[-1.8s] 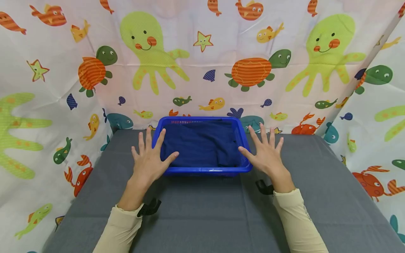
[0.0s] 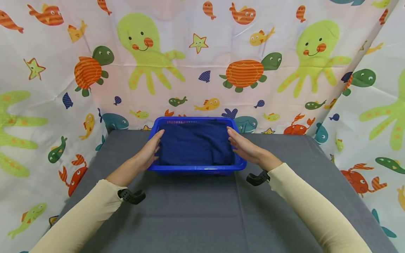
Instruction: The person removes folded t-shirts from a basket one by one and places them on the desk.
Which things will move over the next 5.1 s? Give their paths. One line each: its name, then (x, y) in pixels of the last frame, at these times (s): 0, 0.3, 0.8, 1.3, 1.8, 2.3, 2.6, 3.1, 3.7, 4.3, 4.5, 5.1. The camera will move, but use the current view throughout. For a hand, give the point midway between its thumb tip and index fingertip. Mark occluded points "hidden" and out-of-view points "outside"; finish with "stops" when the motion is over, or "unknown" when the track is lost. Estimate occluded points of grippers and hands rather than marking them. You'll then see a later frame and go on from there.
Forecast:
navy blue folded t-shirt: (196, 144) (196, 144) (196, 144) (196, 144) (195, 144) (196, 142) (195, 144) (195, 146) (195, 146) (196, 144) (198, 141) (201, 135)
left hand: (164, 131) (164, 132) (172, 133) (176, 133) (178, 135) (182, 127) (189, 131) (184, 140) (187, 140) (182, 134) (183, 131) (185, 124)
right hand: (229, 128) (228, 129) (228, 129) (220, 132) unknown

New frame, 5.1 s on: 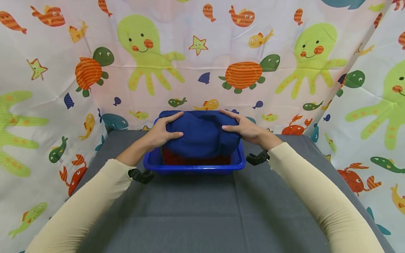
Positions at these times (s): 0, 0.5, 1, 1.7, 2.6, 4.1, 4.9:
navy blue folded t-shirt: (201, 134) (211, 126) (228, 116) (254, 108) (281, 117) (276, 142) (277, 144)
left hand: (186, 123) (194, 114) (209, 106) (231, 99) (256, 111) (262, 132) (261, 127)
right hand: (222, 118) (233, 109) (250, 97) (276, 89) (301, 98) (289, 126) (293, 121)

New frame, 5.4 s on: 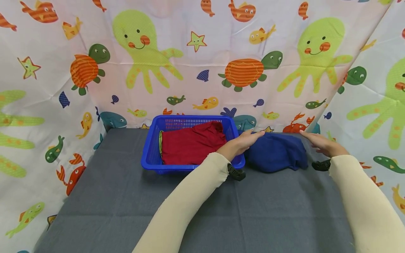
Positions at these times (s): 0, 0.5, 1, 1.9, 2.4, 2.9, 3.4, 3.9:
left hand: (259, 130) (257, 131) (250, 137) (228, 139) (212, 138) (197, 140) (182, 136) (172, 133)
right hand: (304, 133) (302, 127) (284, 133) (263, 132) (249, 137) (234, 139) (226, 134) (219, 133)

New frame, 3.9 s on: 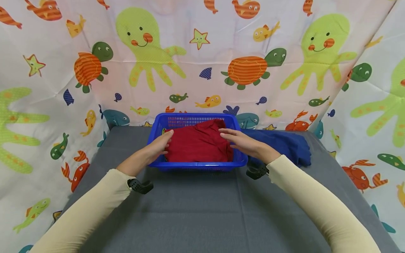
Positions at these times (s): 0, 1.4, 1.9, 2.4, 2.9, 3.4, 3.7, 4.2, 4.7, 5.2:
left hand: (174, 132) (175, 133) (174, 127) (175, 129) (182, 131) (186, 136) (184, 137) (181, 137) (182, 131) (184, 124)

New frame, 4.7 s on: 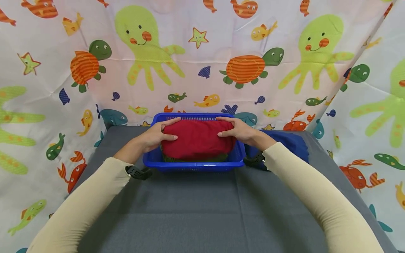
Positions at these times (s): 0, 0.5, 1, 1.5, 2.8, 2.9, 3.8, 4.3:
red folded t-shirt: (197, 139) (201, 132) (205, 127) (216, 118) (263, 129) (266, 132) (294, 142) (309, 148)
left hand: (181, 127) (184, 121) (185, 117) (194, 109) (237, 118) (240, 122) (267, 135) (283, 143)
right hand: (218, 126) (221, 120) (226, 113) (238, 102) (285, 111) (287, 113) (311, 123) (323, 130)

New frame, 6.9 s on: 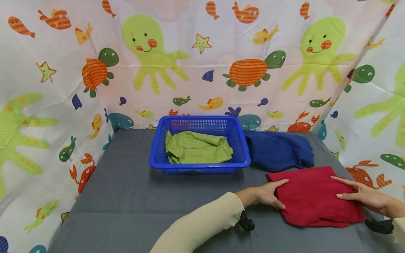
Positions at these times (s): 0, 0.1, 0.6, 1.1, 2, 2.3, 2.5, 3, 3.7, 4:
left hand: (287, 194) (287, 195) (287, 194) (280, 189) (247, 180) (232, 170) (222, 163) (205, 153) (198, 148) (192, 142)
right hand: (330, 183) (331, 183) (331, 184) (342, 179) (312, 167) (291, 163) (279, 159) (262, 153) (251, 149) (246, 144)

